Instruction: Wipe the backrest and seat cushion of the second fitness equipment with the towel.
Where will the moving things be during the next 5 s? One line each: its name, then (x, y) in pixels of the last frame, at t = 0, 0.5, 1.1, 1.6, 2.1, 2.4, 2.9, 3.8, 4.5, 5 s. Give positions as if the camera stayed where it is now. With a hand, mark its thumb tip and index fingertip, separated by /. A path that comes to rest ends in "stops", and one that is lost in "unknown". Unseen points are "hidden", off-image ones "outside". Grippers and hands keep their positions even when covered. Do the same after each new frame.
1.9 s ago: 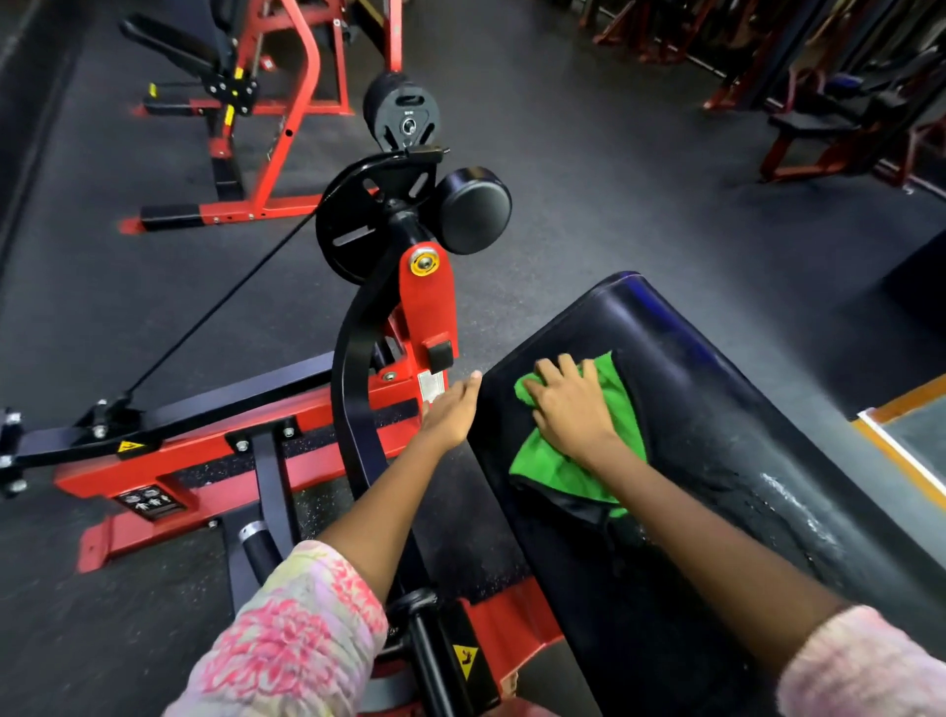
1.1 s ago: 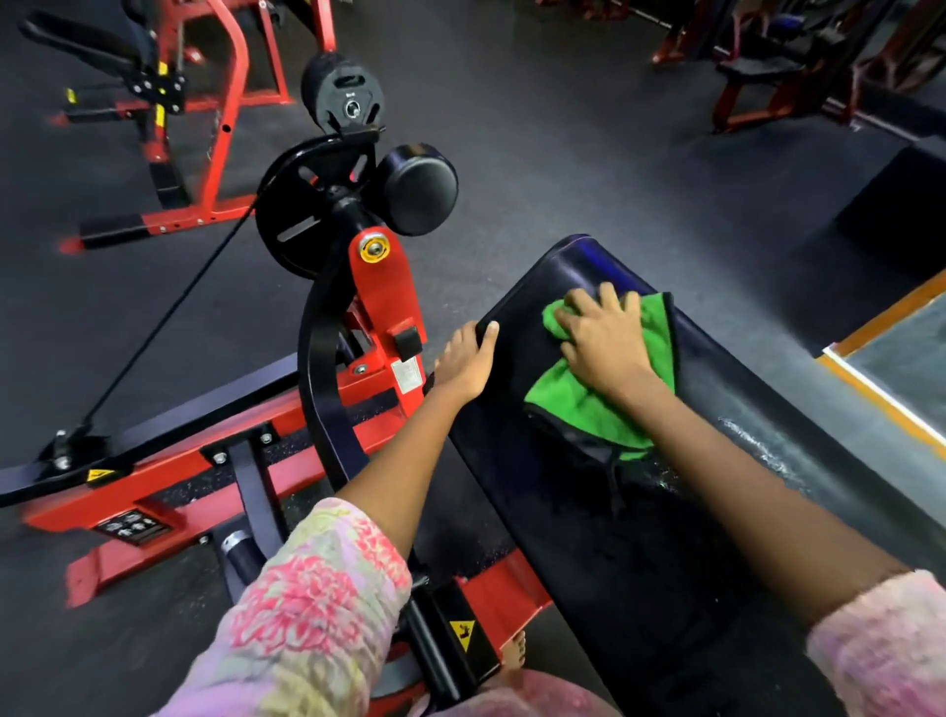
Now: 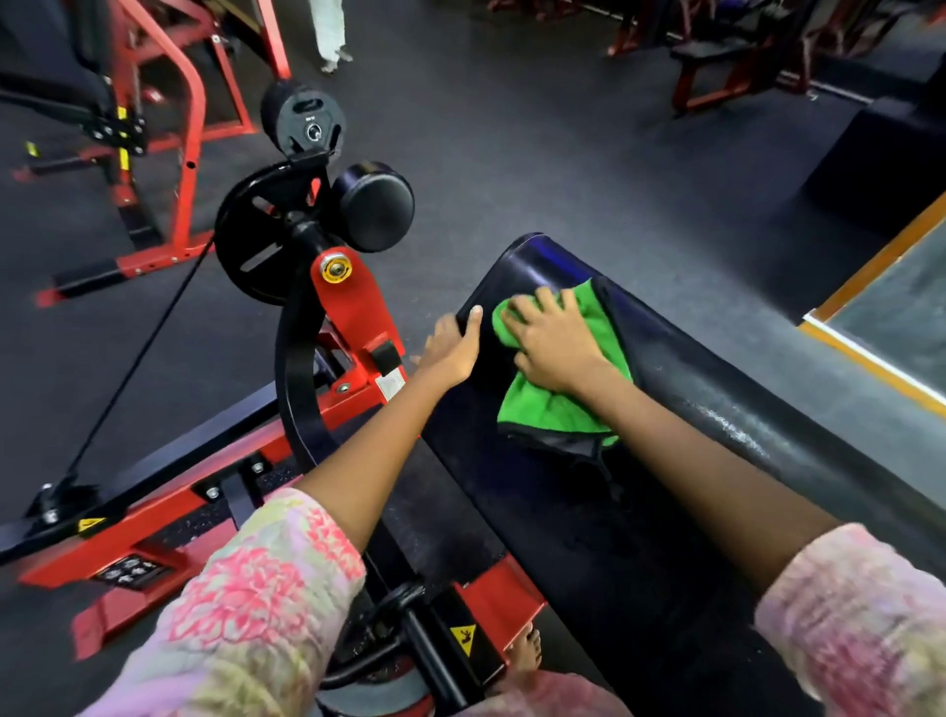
green microfiber towel: (562, 370) (602, 374) (657, 374) (666, 383) (689, 404) (703, 433) (760, 483) (749, 526) (731, 527) (665, 548)
left hand: (481, 308)/(463, 312) (566, 259)/(575, 250) (573, 270)/(573, 262) (575, 270)/(570, 262) (578, 285)/(573, 264) (607, 283)/(593, 274) (626, 293)/(627, 290) (625, 292)/(628, 293) (621, 317)/(620, 286) (616, 332)/(612, 290)
right hand: (523, 359)/(514, 316) (563, 333)/(565, 289) (637, 310)/(636, 286) (656, 308)/(666, 300) (683, 329)/(702, 324) (690, 367)/(709, 346) (726, 415)/(743, 381) (697, 494)/(708, 424) (686, 482)/(710, 423) (611, 522)/(622, 461)

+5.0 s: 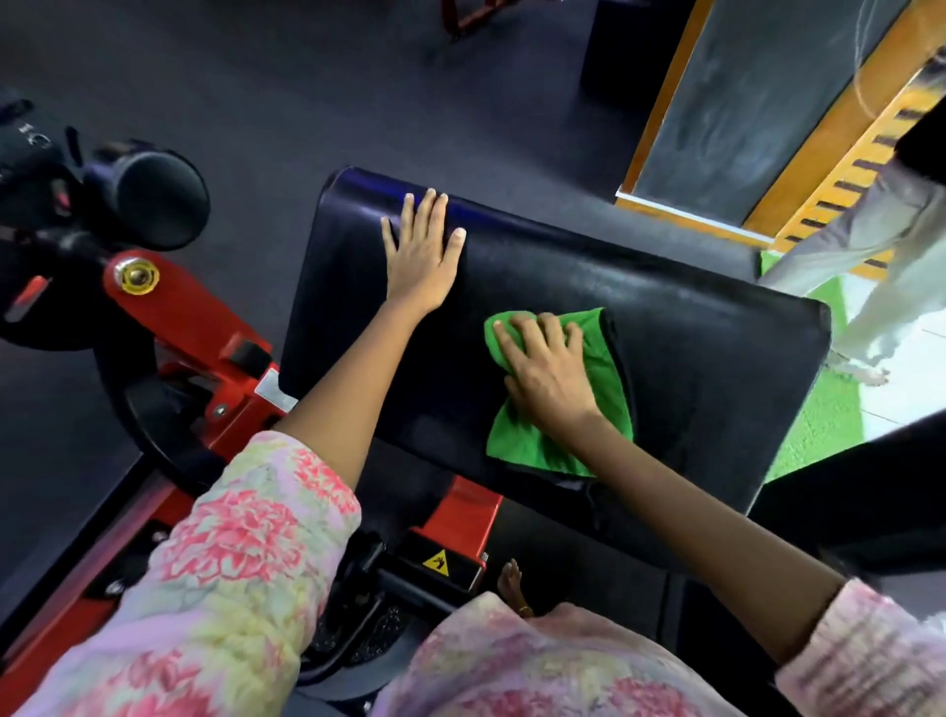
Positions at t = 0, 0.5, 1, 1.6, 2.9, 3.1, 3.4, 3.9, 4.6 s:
green microfiber towel: (559, 396) (531, 442) (521, 461) (489, 450) (594, 409) (627, 434) (631, 380) (639, 369) (701, 357)
left hand: (453, 232)/(435, 196) (456, 237)/(435, 197) (436, 307)/(423, 257) (433, 314)/(420, 267) (489, 290)/(449, 252) (520, 278)/(481, 234) (566, 257)/(549, 229) (565, 255)/(561, 235) (564, 254)/(561, 232)
right hand: (512, 398)/(501, 342) (489, 442)/(466, 399) (477, 460)/(453, 433) (444, 453)/(425, 419) (552, 408)/(542, 351) (583, 443)/(560, 388) (593, 380)/(588, 321) (601, 352)/(600, 291) (663, 298)/(663, 263)

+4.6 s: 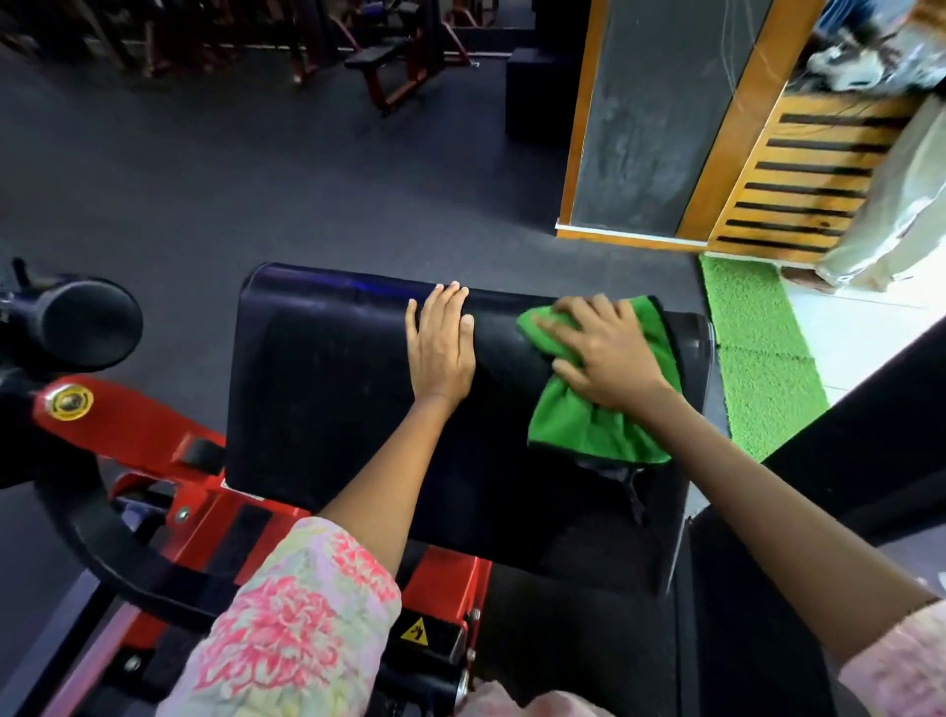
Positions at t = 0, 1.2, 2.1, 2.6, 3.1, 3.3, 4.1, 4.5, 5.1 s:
green microfiber towel: (603, 384) (658, 398) (673, 471) (649, 536) (633, 592) (678, 593) (676, 588) (651, 575) (662, 576)
left hand: (462, 313)/(461, 291) (556, 321)/(544, 299) (554, 321)/(543, 298) (555, 368)/(528, 323) (545, 420)/(523, 373) (544, 419)/(522, 372) (544, 419)/(520, 373) (536, 417)/(521, 373) (604, 406)/(580, 365)
right hand: (555, 338)/(555, 305) (632, 365)/(648, 323) (649, 422)/(670, 370) (597, 515)/(599, 460) (578, 581)/(550, 546) (627, 588)/(594, 548) (629, 579)/(611, 534) (600, 555)/(575, 517) (691, 521)/(697, 495)

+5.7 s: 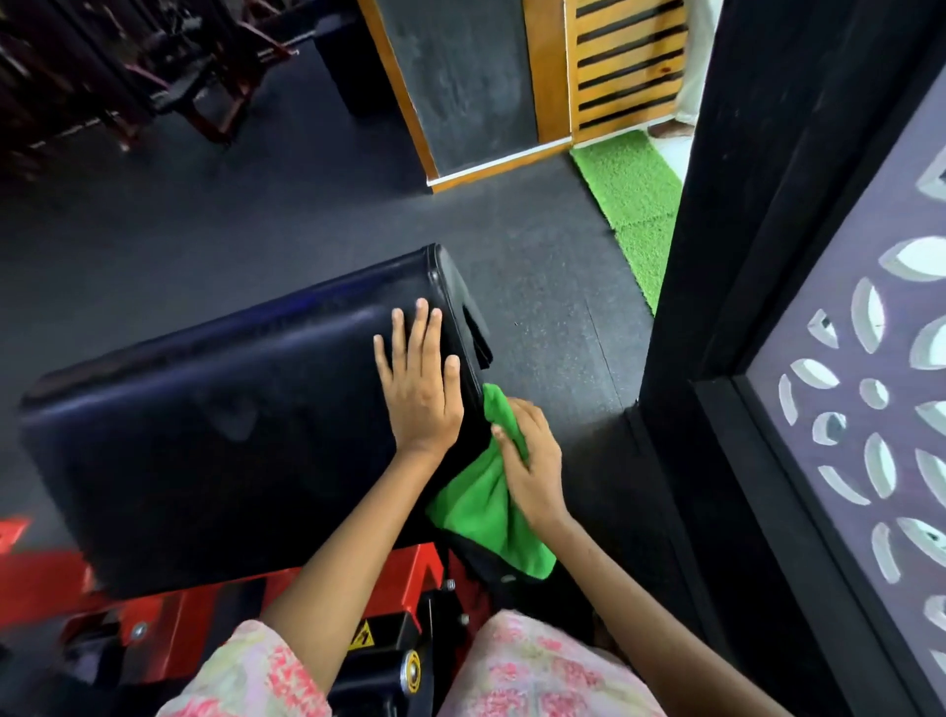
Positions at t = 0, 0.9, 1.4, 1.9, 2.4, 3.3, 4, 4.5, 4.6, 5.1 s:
green microfiber towel: (492, 495) (486, 451) (502, 368) (507, 372) (500, 361) (466, 307) (447, 371) (392, 377) (363, 355) (356, 394)
left hand: (446, 351)/(428, 309) (419, 290)/(411, 251) (418, 292)/(411, 254) (418, 290)/(410, 252) (416, 292)/(409, 253) (319, 327)/(297, 298) (262, 397)/(237, 363) (230, 433)/(214, 407) (215, 448)/(191, 430) (198, 457)/(159, 449)
right hand: (495, 423)/(489, 402) (480, 372)/(474, 350) (476, 317)/(471, 302) (486, 327)/(482, 312) (476, 304)/(470, 293) (388, 342)/(376, 290) (416, 378)/(360, 362) (360, 386)/(297, 356) (336, 365)/(280, 331) (323, 399)/(264, 390)

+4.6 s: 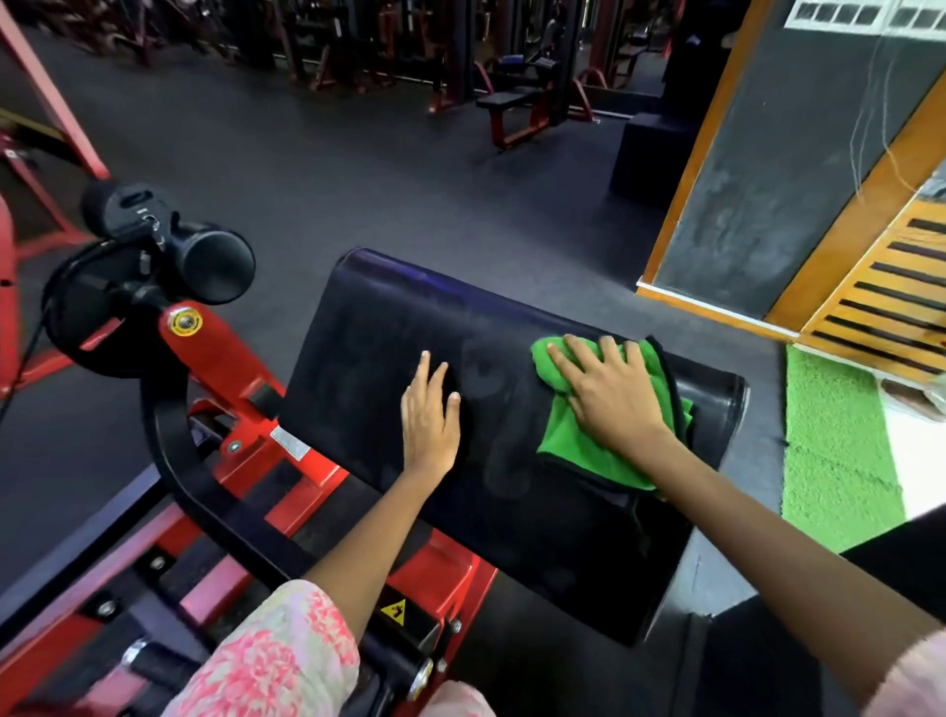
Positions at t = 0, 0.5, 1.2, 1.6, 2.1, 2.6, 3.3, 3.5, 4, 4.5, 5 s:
green microfiber towel: (612, 414) (582, 437) (523, 400) (525, 387) (474, 368) (427, 297) (432, 289) (459, 303) (411, 281) (414, 275) (428, 279)
left hand: (454, 391)/(442, 364) (434, 387)/(407, 358) (431, 387)/(407, 360) (411, 387)/(408, 361) (387, 378)/(372, 359) (360, 293)/(340, 272) (367, 283)/(345, 271) (383, 278)/(360, 266) (381, 292)/(354, 269) (389, 281)/(356, 278) (490, 292)/(434, 280)
right hand: (580, 402)/(567, 349) (549, 418)/(519, 380) (480, 402)/(460, 363) (491, 378)/(474, 339) (439, 375)/(419, 348) (387, 272)/(375, 253) (392, 270)/(372, 257) (414, 282)/(392, 271) (378, 261)/(354, 252) (381, 256)/(367, 250) (402, 261)/(370, 252)

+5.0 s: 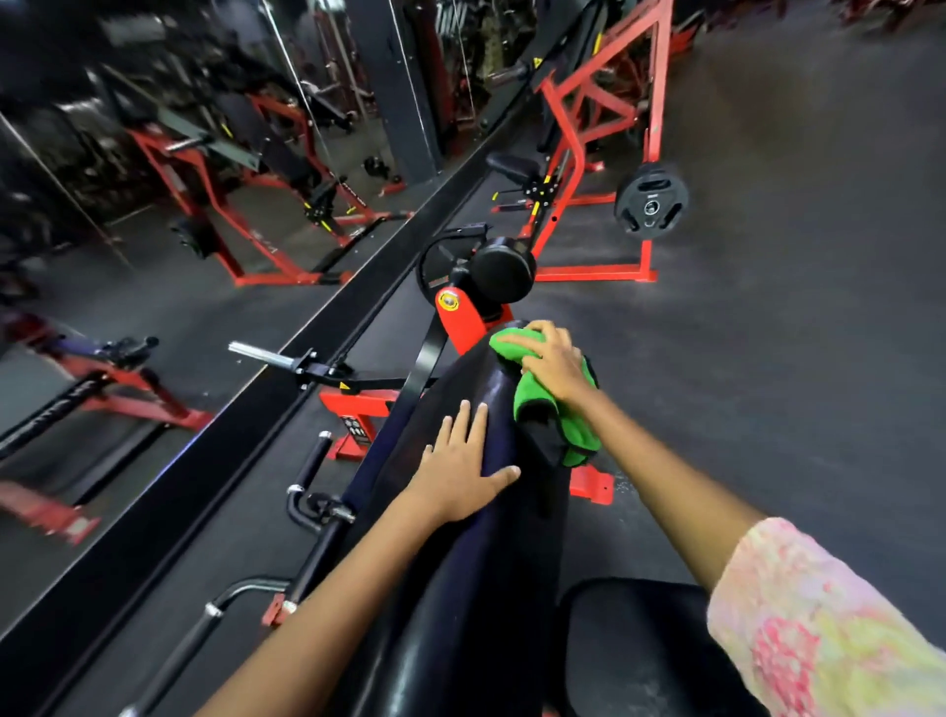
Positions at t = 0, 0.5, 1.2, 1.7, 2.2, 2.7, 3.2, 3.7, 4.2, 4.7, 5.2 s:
green microfiber towel: (550, 399) (557, 430) (527, 602) outside outside outside outside outside outside outside outside
left hand: (515, 466)/(479, 401) (503, 540)/(465, 456) outside/(411, 618) outside outside outside outside outside outside outside outside
right hand: (523, 362)/(504, 334) (525, 402)/(520, 371) (466, 571)/(462, 520) (438, 689)/(432, 608) outside outside outside outside outside outside outside

